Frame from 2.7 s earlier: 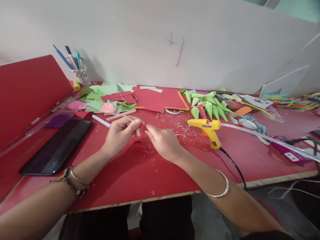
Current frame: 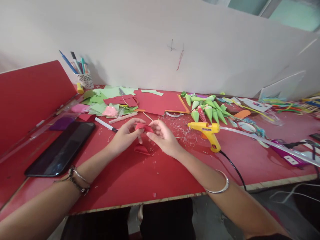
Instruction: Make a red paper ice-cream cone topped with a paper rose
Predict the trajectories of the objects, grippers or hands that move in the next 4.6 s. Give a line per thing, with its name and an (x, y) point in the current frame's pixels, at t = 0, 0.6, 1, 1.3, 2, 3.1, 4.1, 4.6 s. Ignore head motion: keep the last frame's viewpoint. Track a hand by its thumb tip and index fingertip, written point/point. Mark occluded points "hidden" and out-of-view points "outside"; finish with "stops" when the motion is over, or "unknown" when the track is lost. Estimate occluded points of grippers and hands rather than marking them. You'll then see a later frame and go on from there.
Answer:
red paper petal: (143, 127) (150, 131) (150, 129) (148, 127) (145, 127) (146, 129) stops
left hand: (145, 128)/(145, 124) (150, 136)/(151, 131) (150, 134)/(152, 133) (148, 132)/(151, 131) (141, 128)/(143, 136) (147, 132)/(149, 128) (138, 126)/(141, 124) (139, 150)/(143, 145)
right hand: (147, 134)/(149, 128) (154, 131)/(149, 129) (152, 131)/(154, 128) (150, 133)/(150, 132) (154, 131)/(150, 131) (151, 134)/(149, 134) (155, 130)/(153, 131) (157, 129)/(155, 127)

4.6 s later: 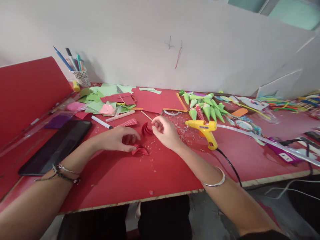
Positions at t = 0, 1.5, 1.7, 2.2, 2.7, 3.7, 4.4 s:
red paper petal: (140, 151) (141, 128) (147, 125) (143, 128) (139, 127) stops
left hand: (136, 148)/(140, 143) (138, 127)/(134, 129) (140, 132)/(138, 133) (142, 131)/(145, 125) (133, 121)/(137, 130) (136, 126)/(145, 123) (126, 123)/(135, 121)
right hand: (155, 127)/(153, 125) (147, 132)/(147, 134) (147, 131)/(145, 132) (146, 135)/(143, 135) (151, 128)/(149, 131) (148, 132)/(147, 135) (150, 129)/(150, 134)

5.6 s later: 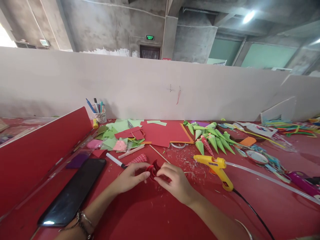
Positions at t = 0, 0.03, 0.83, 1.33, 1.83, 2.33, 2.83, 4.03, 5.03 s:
yellow hot glue gun: (215, 167) (215, 167) (215, 167) (215, 151) (184, 148) (180, 158) (179, 158) stops
red paper petal: (150, 171) (151, 170) (143, 157) (143, 156) (148, 162) (154, 167) (153, 167) (150, 166) (147, 162)
left hand: (150, 172)/(153, 173) (150, 173)/(153, 173) (140, 154)/(143, 160) (140, 154)/(143, 156) (145, 158)/(149, 166) (150, 165)/(154, 175) (149, 164)/(156, 172) (146, 162)/(151, 172) (144, 158)/(147, 170)
right hand: (156, 178)/(157, 179) (156, 178)/(157, 179) (230, 189)/(240, 183) (216, 158)/(213, 155) (176, 158)/(181, 159) (174, 162)/(179, 163) (179, 161)/(181, 165) (182, 163)/(180, 164) (181, 164)/(179, 165)

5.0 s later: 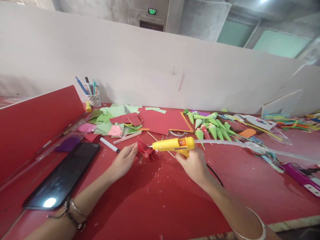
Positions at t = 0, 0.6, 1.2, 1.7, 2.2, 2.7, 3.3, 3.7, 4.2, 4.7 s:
yellow hot glue gun: (176, 145) (176, 145) (175, 146) (177, 146) (179, 145) (186, 137) (209, 147) (209, 149) stops
red paper petal: (154, 155) (154, 155) (154, 155) (154, 155) (154, 155) (154, 155) (154, 155) (154, 155) (154, 154) (158, 169)
red paper petal: (144, 149) (142, 147) (144, 150) (147, 152) (148, 153) (142, 148) (142, 149) (142, 149) (141, 149) (145, 156)
left hand: (140, 145)/(144, 156) (139, 143)/(147, 150) (141, 146)/(145, 153) (144, 148)/(140, 160) (144, 149)/(141, 160) (139, 145)/(137, 156) (138, 146)/(134, 155) (138, 145)/(137, 152) (138, 145)/(137, 152) (142, 152)/(146, 151)
right hand: (180, 152)/(178, 152) (180, 151)/(180, 154) (178, 152)/(179, 155) (180, 152)/(182, 158) (180, 150)/(181, 154) (180, 143)/(183, 149) (207, 154)/(209, 151) (217, 168)/(220, 169) (157, 153)/(157, 152) (166, 162)/(160, 167)

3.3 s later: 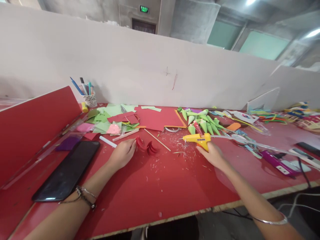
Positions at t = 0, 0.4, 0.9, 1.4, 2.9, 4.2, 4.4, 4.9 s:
red paper petal: (151, 149) (151, 149) (151, 148) (155, 160) (153, 155) (151, 152) stops
red paper petal: (141, 144) (141, 144) (140, 145) (143, 150) (148, 156) stops
left hand: (136, 142)/(134, 150) (137, 140)/(136, 148) (136, 141)/(136, 148) (141, 147)/(144, 146) (144, 151)/(145, 154) (143, 151)/(145, 153) (143, 152)/(144, 154) (142, 151)/(146, 144)
right hand: (198, 146)/(200, 144) (206, 157)/(209, 158) (154, 148)/(154, 147) (163, 154)/(157, 159) (157, 159)/(155, 155) (153, 156)/(152, 152) stops

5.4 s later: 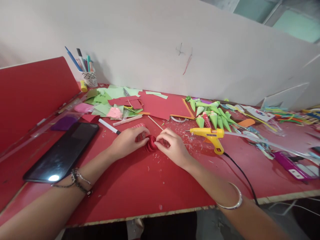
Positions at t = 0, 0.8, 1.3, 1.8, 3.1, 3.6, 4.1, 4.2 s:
left hand: (148, 139)/(148, 137) (146, 140)/(146, 141) (145, 142)/(145, 143) (145, 142)/(145, 143) (150, 138)/(153, 140) stops

